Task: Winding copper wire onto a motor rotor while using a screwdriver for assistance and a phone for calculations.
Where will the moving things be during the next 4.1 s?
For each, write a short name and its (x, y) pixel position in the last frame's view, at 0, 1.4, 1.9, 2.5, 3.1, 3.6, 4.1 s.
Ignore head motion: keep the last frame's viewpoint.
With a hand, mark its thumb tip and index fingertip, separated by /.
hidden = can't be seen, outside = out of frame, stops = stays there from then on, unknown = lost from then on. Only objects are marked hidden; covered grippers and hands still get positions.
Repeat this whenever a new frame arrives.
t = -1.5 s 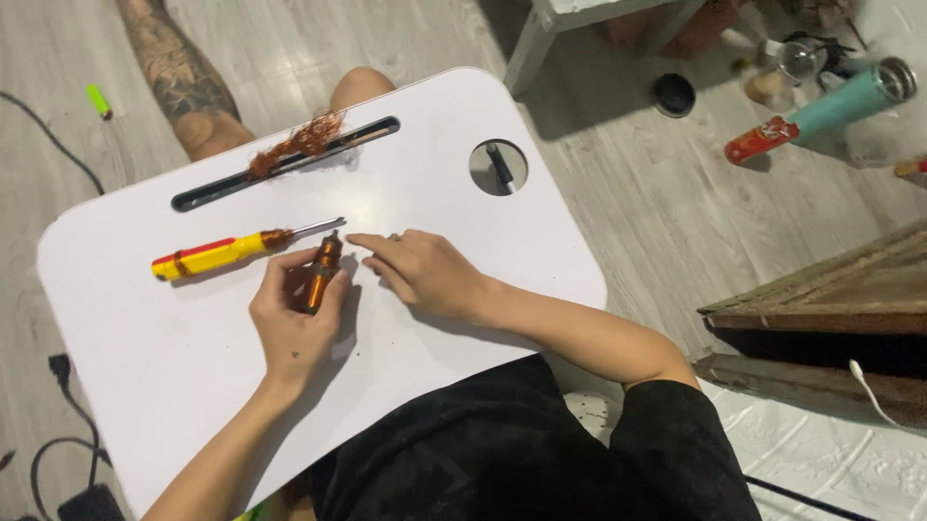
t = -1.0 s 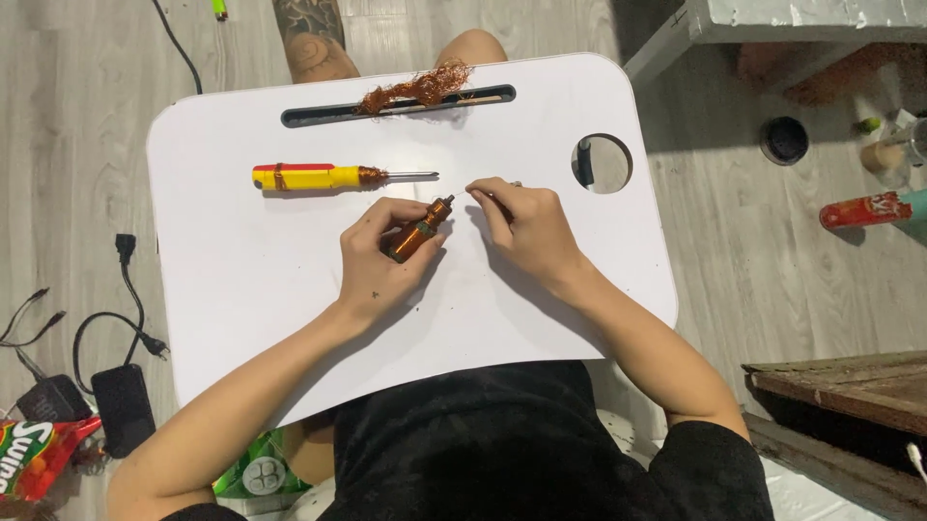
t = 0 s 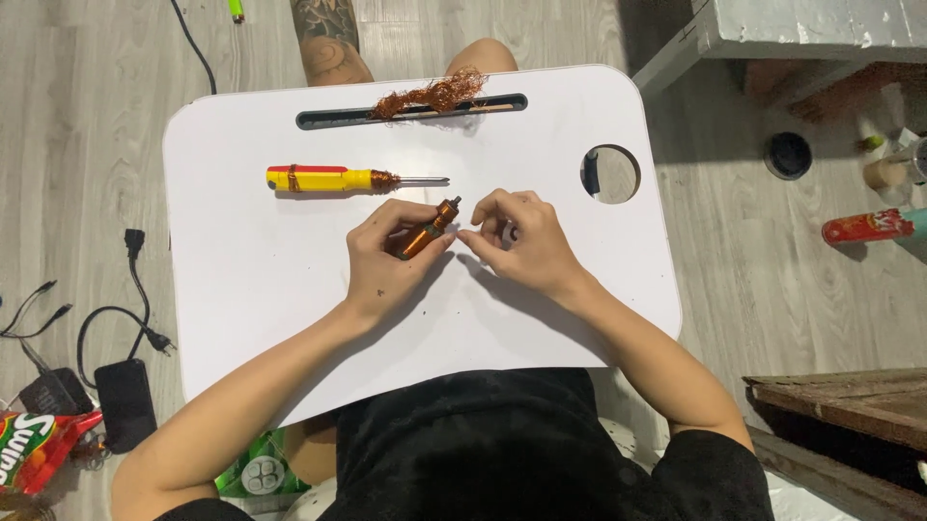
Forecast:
copper-wound motor rotor: (429, 230) (460, 288) (442, 268) (437, 235) (452, 251) (453, 264) (434, 223)
small coil of copper wire: (501, 232) hidden (550, 213) (518, 193) hidden hidden hidden
left hand: (456, 235)/(438, 212) (475, 313)/(477, 276) (469, 283)/(466, 257) (454, 255)/(447, 206) (469, 273)/(464, 233) (474, 282)/(476, 209) (445, 228)/(449, 222)
right hand: (467, 233)/(476, 226) (486, 219)/(482, 222) (473, 238)/(470, 238) (477, 229)/(468, 229) (471, 218)/(468, 216) (472, 239)/(488, 241) (473, 231)/(487, 242)

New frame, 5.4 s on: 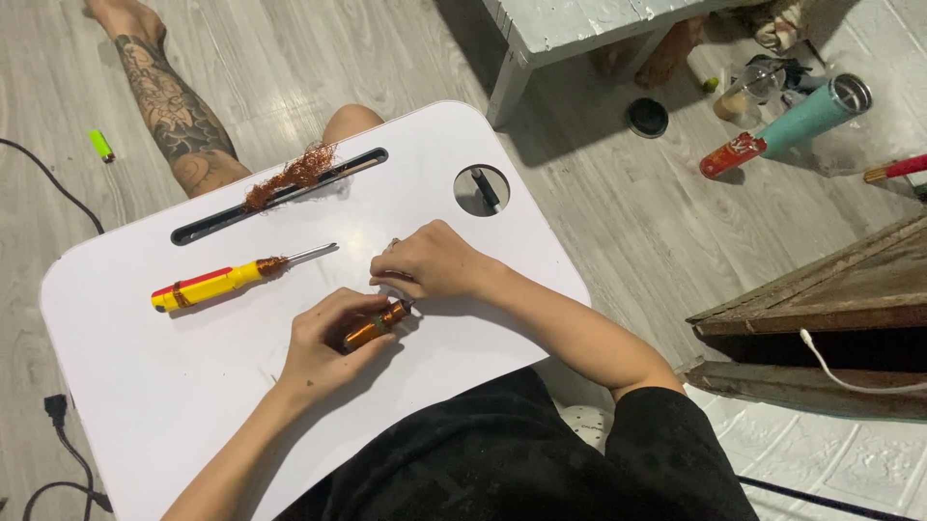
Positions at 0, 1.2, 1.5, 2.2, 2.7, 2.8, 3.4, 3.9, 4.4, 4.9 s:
copper-wound motor rotor: (377, 326) (354, 313) (347, 317) (321, 290) (321, 289) (313, 289) (299, 285) (296, 284) (301, 276) (304, 286)
left hand: (396, 339)/(385, 297) (370, 317)/(348, 295) (365, 318)/(349, 291) (341, 288)/(314, 268) (341, 290)/(320, 261) (334, 286)/(313, 255) (320, 278)/(303, 248) (315, 277)/(300, 249) (314, 273)/(307, 244) (333, 283)/(314, 260)
right hand: (378, 276)/(374, 274) (375, 277)/(371, 278) (358, 279)/(365, 278) (352, 285)/(351, 284) (358, 284)/(356, 291) (361, 278)/(355, 280) (359, 271)/(336, 261) (365, 261)/(355, 260) (355, 294)/(350, 293) (360, 287)/(354, 286)

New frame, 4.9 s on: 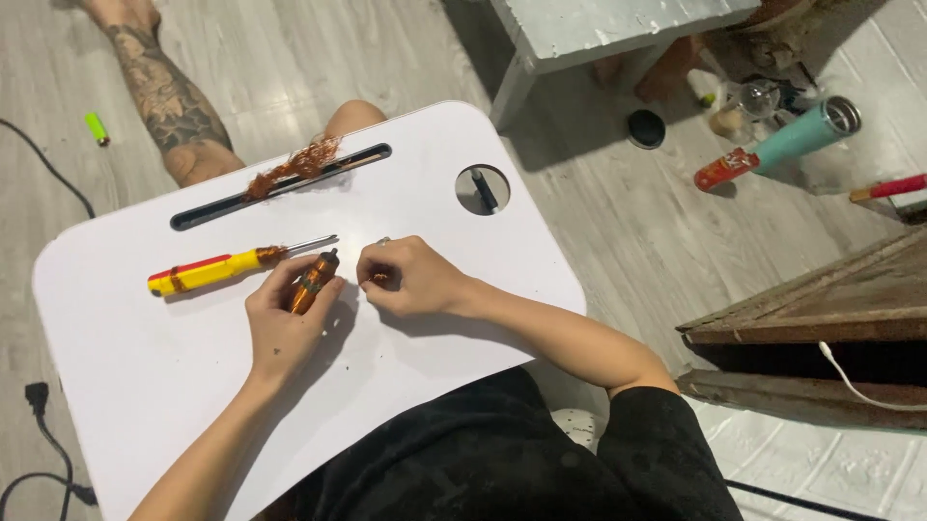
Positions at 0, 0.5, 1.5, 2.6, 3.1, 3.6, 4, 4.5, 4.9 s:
copper-wound motor rotor: (313, 282) (307, 291) (293, 276) (294, 276) (294, 277) (307, 278) (307, 277) (308, 277) (354, 299)
small coil of copper wire: (381, 275) (378, 281) (379, 284) (411, 253) (415, 250) (409, 256) (404, 261) (398, 268) hidden
left hand: (341, 281)/(323, 257) (351, 289)/(331, 281) (335, 275)/(311, 265) (335, 271)/(317, 262) (333, 272)/(312, 264) (350, 282)/(329, 261) (348, 282)/(328, 262) (330, 276)/(325, 264) (377, 313)/(358, 283)
right hand: (367, 286)/(362, 284) (363, 291)/(360, 282) (365, 290)/(360, 280) (385, 244)/(378, 245) (392, 245)/(385, 246) (384, 270)/(349, 257) (359, 286)/(351, 286) (376, 281)/(373, 279) (376, 276)/(374, 274)

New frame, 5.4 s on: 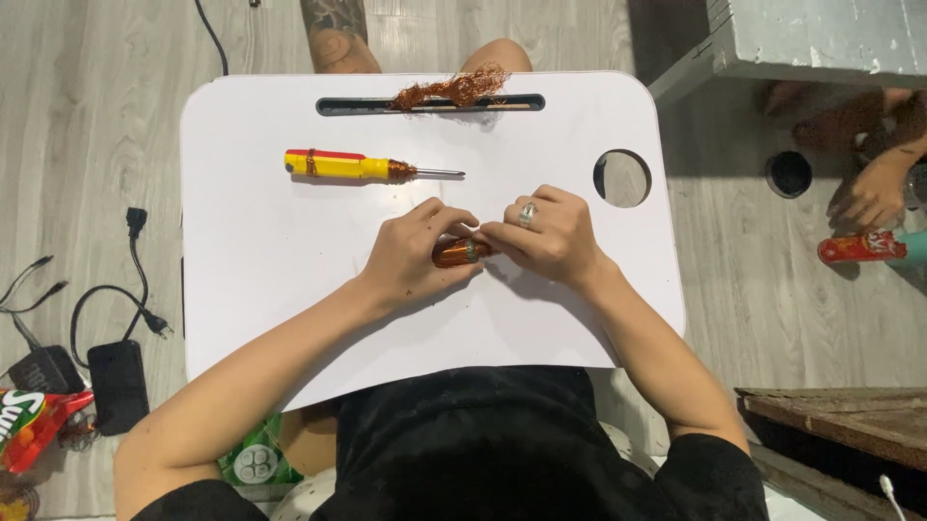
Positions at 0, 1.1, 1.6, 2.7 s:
copper-wound motor rotor: (463, 252) (438, 207) (451, 212) (459, 234)
left hand: (478, 257)/(471, 224) (459, 217)/(441, 187) (448, 213)/(451, 189) (469, 253)/(470, 215)
right hand: (476, 225)/(492, 233) (482, 229)/(475, 223) (482, 226)/(477, 224) (485, 237)/(499, 244)

